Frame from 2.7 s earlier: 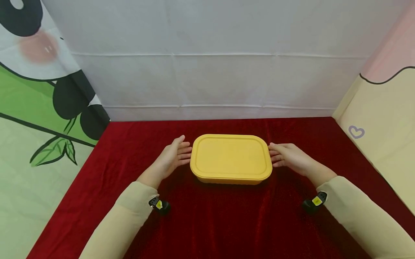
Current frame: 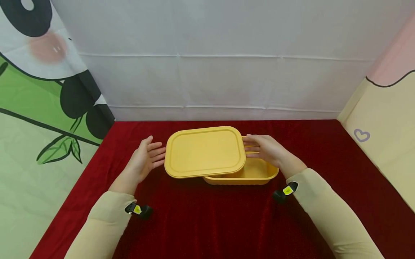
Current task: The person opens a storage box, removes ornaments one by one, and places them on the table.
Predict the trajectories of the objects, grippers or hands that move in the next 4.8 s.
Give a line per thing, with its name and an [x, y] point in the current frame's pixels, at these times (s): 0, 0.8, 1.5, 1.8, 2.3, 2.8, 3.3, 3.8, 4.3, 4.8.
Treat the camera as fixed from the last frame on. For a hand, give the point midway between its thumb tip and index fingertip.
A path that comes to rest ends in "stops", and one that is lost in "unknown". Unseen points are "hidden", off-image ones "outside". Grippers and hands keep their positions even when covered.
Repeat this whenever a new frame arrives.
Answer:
yellow plastic lid: [205, 152] [188, 153] [170, 155] [161, 157] [149, 160] [147, 164] stops
left hand: [152, 138] [137, 140] [125, 142] unknown
right hand: [238, 137] [221, 138] [203, 142] [194, 144] [178, 144] [166, 152] [166, 158] [167, 160] [185, 157] [216, 150]

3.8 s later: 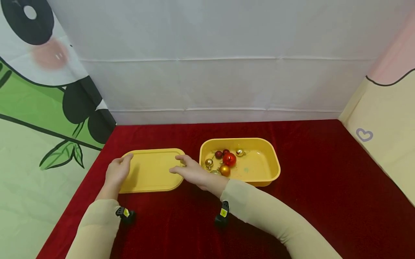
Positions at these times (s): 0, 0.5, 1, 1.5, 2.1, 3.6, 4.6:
small shiny gold ball ornament: [240, 153] [240, 153] [240, 153] [240, 153] [240, 153] [241, 153] [253, 148]
left hand: [122, 156] [145, 149] [176, 151] [193, 152] [197, 152] stops
right hand: [167, 163] [185, 159] [216, 152] [232, 150] [235, 152] [234, 154] [246, 148]

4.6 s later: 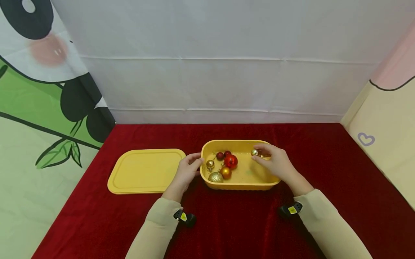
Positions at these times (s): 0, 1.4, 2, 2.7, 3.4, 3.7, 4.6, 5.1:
small shiny gold ball ornament: [255, 153] [295, 145] [299, 148] [297, 154] [295, 161] stops
right hand: [247, 152] [288, 142] [291, 146] [289, 152] [287, 154] [288, 152] [282, 147] [270, 147]

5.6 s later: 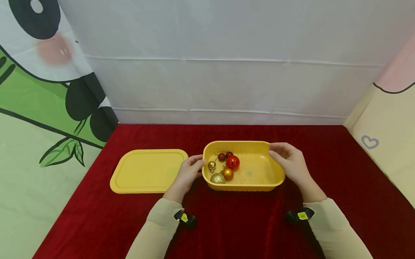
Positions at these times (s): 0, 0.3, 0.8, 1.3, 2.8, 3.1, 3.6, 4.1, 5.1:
large shiny red ball ornament: [233, 163] [233, 163] [233, 163] [233, 163] [232, 161] [232, 160] [237, 156] [240, 153] [255, 152]
right hand: [263, 148] [254, 149] [242, 150] [230, 151] [225, 160] [226, 159] [231, 153] [233, 152] [248, 150]

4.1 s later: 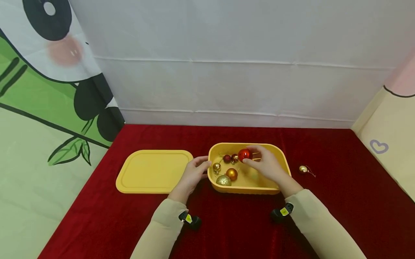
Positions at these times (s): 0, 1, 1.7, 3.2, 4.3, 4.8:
large shiny red ball ornament: [245, 155] [260, 154] [274, 153] [301, 153] [310, 154] [314, 156]
right hand: [239, 154] [254, 153] [268, 152] [297, 152] [306, 153] [309, 154]

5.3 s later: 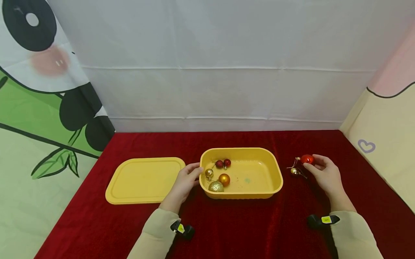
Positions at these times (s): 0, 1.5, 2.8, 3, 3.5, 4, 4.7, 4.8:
right hand: [302, 159] [303, 160] [284, 154] [277, 154] [264, 151] [253, 155] [236, 159] [233, 159]

